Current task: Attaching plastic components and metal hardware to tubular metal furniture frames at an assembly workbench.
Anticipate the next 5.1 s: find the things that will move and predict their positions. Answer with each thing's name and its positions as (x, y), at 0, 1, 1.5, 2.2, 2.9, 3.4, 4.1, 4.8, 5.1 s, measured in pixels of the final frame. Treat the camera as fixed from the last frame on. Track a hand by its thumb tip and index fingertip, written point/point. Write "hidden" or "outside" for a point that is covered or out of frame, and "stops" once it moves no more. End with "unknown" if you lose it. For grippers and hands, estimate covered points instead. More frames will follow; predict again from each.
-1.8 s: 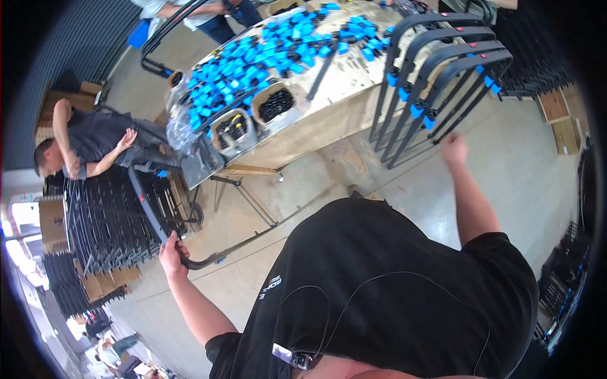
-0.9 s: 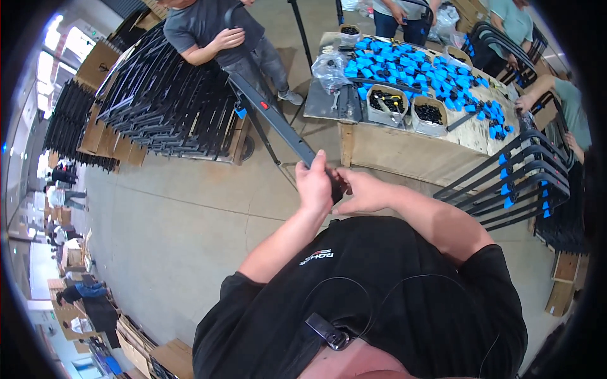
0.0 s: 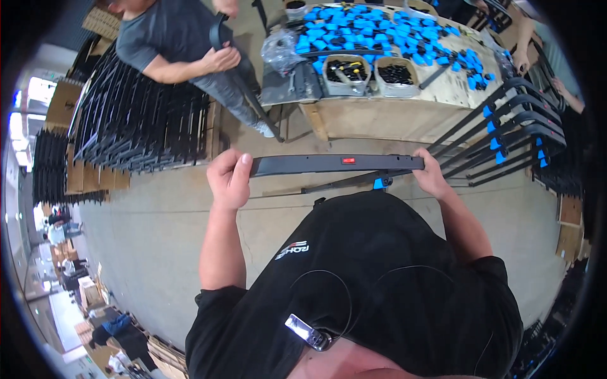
black U-shaped tubular frame with red label and blue clamps: (348, 163) (378, 57) (354, 39) stops
silver ratchet wrench: hidden hidden hidden (357, 77) (389, 95) (372, 117) (363, 138) (305, 105) (303, 120)
yellow and black T-handle hex key: (353, 72) (353, 72) (353, 72) (336, 87) (320, 103) (271, 110) (288, 107) (282, 108) (282, 109)
left hand: (242, 153)/(243, 165) (261, 73)/(269, 76) (272, 51)/(281, 57) (278, 50)/(284, 57) (322, 96)/(320, 93) (268, 97)/(268, 102) (282, 96)/(281, 98) stops
right hand: (415, 168)/(414, 160) (447, 85)/(448, 75) (437, 63)/(454, 58) (362, 92)/(364, 90) (390, 106)/(391, 97) (365, 124)/(367, 125) (355, 145)/(359, 146) (304, 114)/(311, 110) (293, 112)/(295, 118)

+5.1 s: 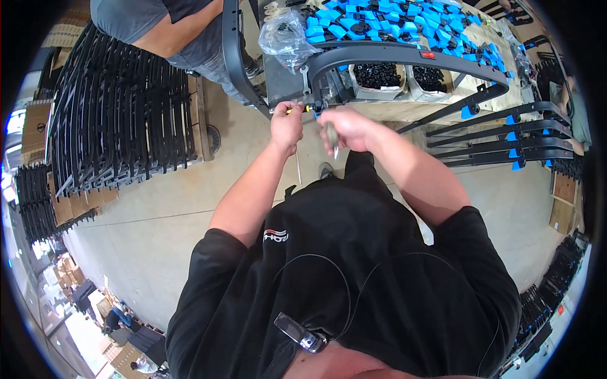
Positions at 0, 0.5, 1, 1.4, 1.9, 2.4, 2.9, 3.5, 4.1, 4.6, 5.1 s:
silver ratchet wrench: (332, 136) (326, 121) (326, 148) (327, 126) (327, 146) (327, 133) (325, 139) (327, 138) (325, 141) (330, 136) (326, 129)
left hand: (301, 103)/(298, 107) (301, 103)/(297, 108) (307, 103)/(300, 109) (303, 104)/(300, 112) (299, 103)/(297, 110) (302, 103)/(299, 110) (300, 105)/(296, 111) (302, 103)/(297, 109) (298, 105)/(294, 111) (301, 105)/(291, 103) (309, 145)/(308, 147)
right hand: (319, 128)/(320, 133) (323, 126)/(328, 125) (317, 131)/(320, 137) (326, 125)/(331, 125) (319, 128)/(322, 134) (325, 126)/(331, 128) (320, 136)/(327, 134) (324, 135)/(329, 134) (317, 143)/(325, 147) (326, 149)/(331, 142) (324, 146)/(331, 140)

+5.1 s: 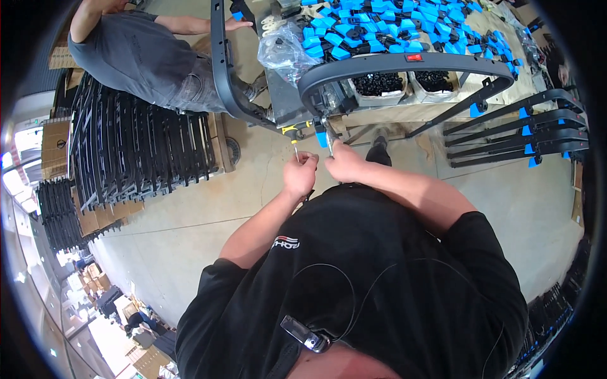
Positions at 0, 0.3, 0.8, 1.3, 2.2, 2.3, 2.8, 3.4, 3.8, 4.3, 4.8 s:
silver ratchet wrench: (331, 141) (330, 142) (359, 136) (426, 165) (456, 118) (453, 122) (465, 135) (475, 131) (476, 103) (470, 131) (479, 138)
yellow and black T-handle hex key: (293, 131) (294, 130) (296, 127) (314, 154) (482, 128) (489, 131) (486, 107) stops
left hand: (316, 158)/(315, 159) (318, 146)/(316, 148) (312, 130)/(306, 133) (315, 162)/(315, 167) (465, 114)/(462, 114) (460, 114)/(456, 115) (477, 122)/(462, 104) (484, 121)/(479, 120) (486, 111)/(487, 120) (475, 132)/(472, 131) (481, 129)/(479, 133)
right hand: (329, 158)/(337, 151) (328, 159)/(337, 151) (351, 148)/(352, 142) (418, 170)/(421, 164) (480, 131)/(472, 125) (487, 131)/(483, 124) (489, 101)/(483, 101) (487, 98)/(481, 99) (483, 103)/(480, 105) stops

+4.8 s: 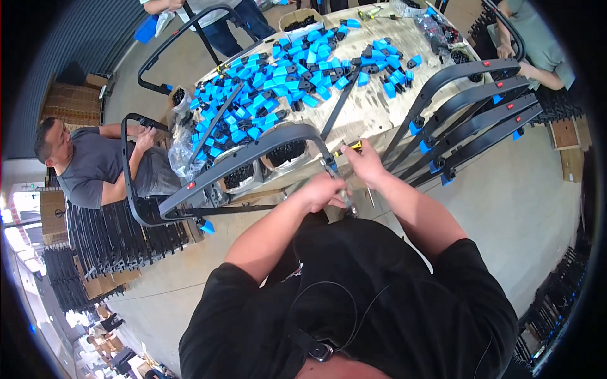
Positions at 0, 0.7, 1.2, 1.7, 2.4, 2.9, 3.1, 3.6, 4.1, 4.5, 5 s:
black U-shaped tubular frame with red label and blue clamps: (192, 188) (192, 188) (192, 188) (192, 188) (192, 188) (192, 188) (192, 188) (192, 188) (192, 188) (195, 184) (215, 174)
silver ratchet wrench: (341, 189) (334, 180) (328, 183) (335, 184) (334, 179) (330, 184) (299, 174) (260, 168) (260, 168) hidden hidden
yellow and black T-handle hex key: (351, 149) (351, 149) (354, 150) (351, 148) (352, 148) (352, 147) (353, 147) (374, 166) (287, 156) stops
left hand: (340, 180)/(343, 182) (341, 183)/(340, 189) (340, 177)/(342, 181) (340, 184)/(335, 181) (340, 183)/(334, 179) (336, 183)/(333, 183) (310, 180)/(308, 179) (275, 191)/(267, 181) (230, 239)/(228, 235) (220, 220)/(216, 220) (217, 211)/(214, 210)
right hand: (344, 149)/(351, 149) (343, 150)/(351, 147) (346, 149)/(353, 148) (343, 148)/(350, 146) (342, 166)/(351, 163) (353, 167)/(355, 165) (357, 160)/(355, 162) (379, 176)/(378, 175) (299, 170)/(305, 172) (342, 170)/(354, 170) (342, 161)/(356, 160)

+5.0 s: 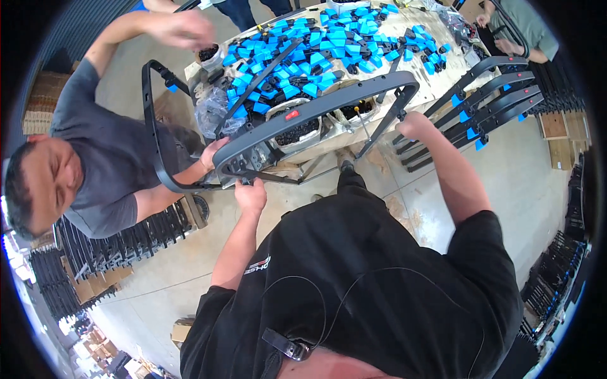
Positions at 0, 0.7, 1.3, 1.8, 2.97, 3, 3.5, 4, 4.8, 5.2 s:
black U-shaped tubular frame with red label and blue clamps: (292, 117) (294, 123) (300, 127) (313, 116) (281, 125) (282, 125) (299, 108) (293, 116) stops
silver ratchet wrench: hidden hidden hidden hidden hidden hidden (336, 123) (318, 165) (324, 162) (310, 192)
yellow and black T-handle hex key: (358, 112) (358, 112) (358, 112) (358, 112) (358, 112) (358, 112) (358, 112) (309, 143) (231, 224) (228, 194)
left hand: (257, 178)/(250, 178) (257, 184)/(249, 185) (265, 192)/(246, 184) (269, 182)/(255, 172) (264, 184)/(255, 172) (264, 184)/(255, 172) (269, 183)/(251, 173) (309, 174)/(290, 160) (237, 218)/(230, 213) (233, 187)/(234, 187)
right hand: (398, 124)/(407, 125) (391, 122)/(398, 122) (392, 129)/(393, 112) (395, 125)/(393, 109) (385, 125)/(392, 120) (383, 126)/(390, 124) (337, 125)/(340, 135) (347, 172)/(339, 159) (335, 181)/(332, 174) (306, 197)/(294, 190)

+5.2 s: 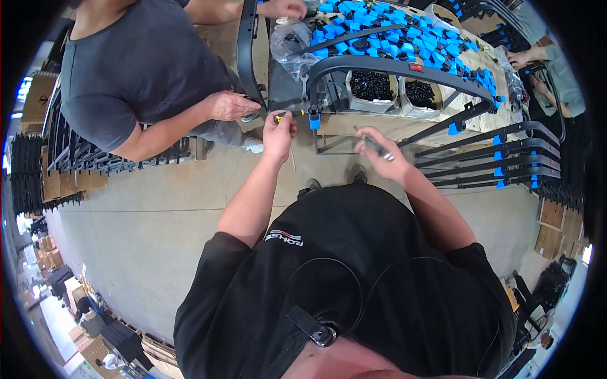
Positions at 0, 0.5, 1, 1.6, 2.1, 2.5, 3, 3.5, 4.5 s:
silver ratchet wrench: (377, 147) (367, 141) (339, 144) (320, 135) (322, 129) (385, 164) (406, 148) (424, 111) (455, 107)
yellow and black T-handle hex key: (284, 117) (286, 114) (288, 112) (288, 113) (291, 112) (271, 133) (383, 109) (418, 98) (450, 96)
left hand: (289, 114)/(288, 114) (287, 111)/(287, 110) (293, 109)/(293, 113) (294, 108)/(289, 115) (294, 107)/(289, 115) (279, 130)/(275, 133) (380, 107)/(379, 106) (358, 129)/(356, 130) (310, 135)/(295, 139)
right hand: (366, 151)/(358, 139) (366, 134)/(370, 116) (330, 139)/(328, 134) (316, 136)/(323, 134) (318, 136)/(325, 131) (379, 166)/(378, 158) (397, 151)/(397, 146) (417, 116)/(417, 110) (452, 69)/(452, 66)

